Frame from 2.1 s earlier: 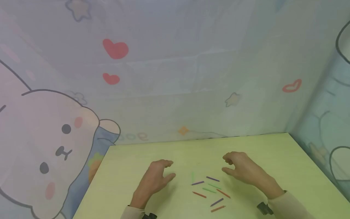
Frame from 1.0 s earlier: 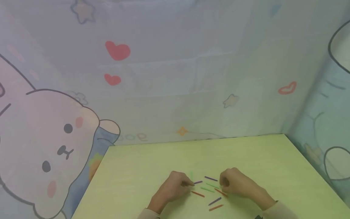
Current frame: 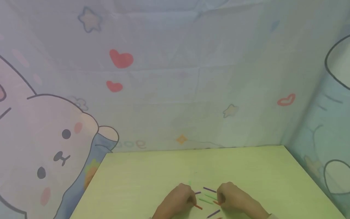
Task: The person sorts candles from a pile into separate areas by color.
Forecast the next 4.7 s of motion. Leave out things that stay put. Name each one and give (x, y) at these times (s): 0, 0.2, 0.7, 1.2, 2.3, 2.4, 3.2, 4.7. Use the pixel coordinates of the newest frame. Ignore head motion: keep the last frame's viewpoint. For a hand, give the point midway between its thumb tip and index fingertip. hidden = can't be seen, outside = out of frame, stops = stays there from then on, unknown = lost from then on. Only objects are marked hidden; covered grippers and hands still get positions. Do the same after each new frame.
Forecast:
red candle: (197, 206) (196, 200) (181, 182) (165, 170) (143, 164) (141, 164) (130, 171) (129, 178)
left hand: (192, 198) (190, 193) (178, 179) (163, 169) (142, 164) (141, 164) (130, 171) (129, 177)

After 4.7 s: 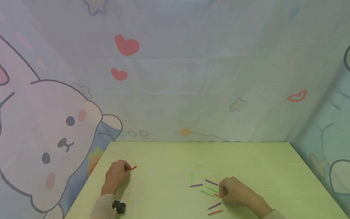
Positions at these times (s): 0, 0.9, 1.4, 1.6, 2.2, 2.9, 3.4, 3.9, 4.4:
red candle: (218, 195) (218, 195) (218, 195) (218, 195) (218, 195) (218, 195) (219, 196) (216, 191) (209, 172)
left hand: (132, 167) (156, 164) (196, 188) (204, 196) (210, 207) (207, 208) (206, 208) (208, 208) (208, 211)
right hand: (219, 192) (219, 193) (219, 192) (218, 193) (219, 192) (219, 193) (220, 193) (216, 188) (209, 170)

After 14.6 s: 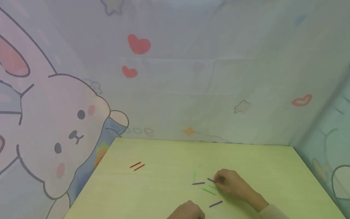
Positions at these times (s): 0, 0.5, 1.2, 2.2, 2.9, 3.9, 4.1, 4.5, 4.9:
red candle: hidden hidden hidden hidden (185, 180) (159, 159) (155, 159) (147, 156) (141, 159)
left hand: outside outside outside (198, 218) (180, 177) (158, 160) (154, 158) (146, 156) (142, 158)
right hand: (212, 179) (212, 178) (212, 179) (213, 185) stops

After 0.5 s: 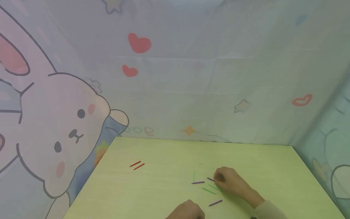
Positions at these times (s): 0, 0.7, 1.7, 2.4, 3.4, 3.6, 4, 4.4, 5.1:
red candle: hidden hidden hidden (185, 179) (160, 159) (155, 158) (147, 155) (141, 158) (140, 162)
left hand: outside outside (197, 217) (180, 177) (158, 159) (154, 157) (146, 155) (142, 157) (141, 161)
right hand: (211, 177) (212, 178) (213, 184) stops

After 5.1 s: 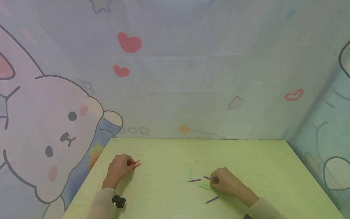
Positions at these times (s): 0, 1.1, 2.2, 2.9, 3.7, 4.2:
green candle: (208, 186) (208, 185) (208, 186) (208, 186) (208, 182) (209, 169)
left hand: (136, 162) (136, 163) (183, 170) (185, 171) (184, 173) (183, 173)
right hand: (208, 182) (209, 182) (209, 182) (209, 182) (209, 178) (209, 167)

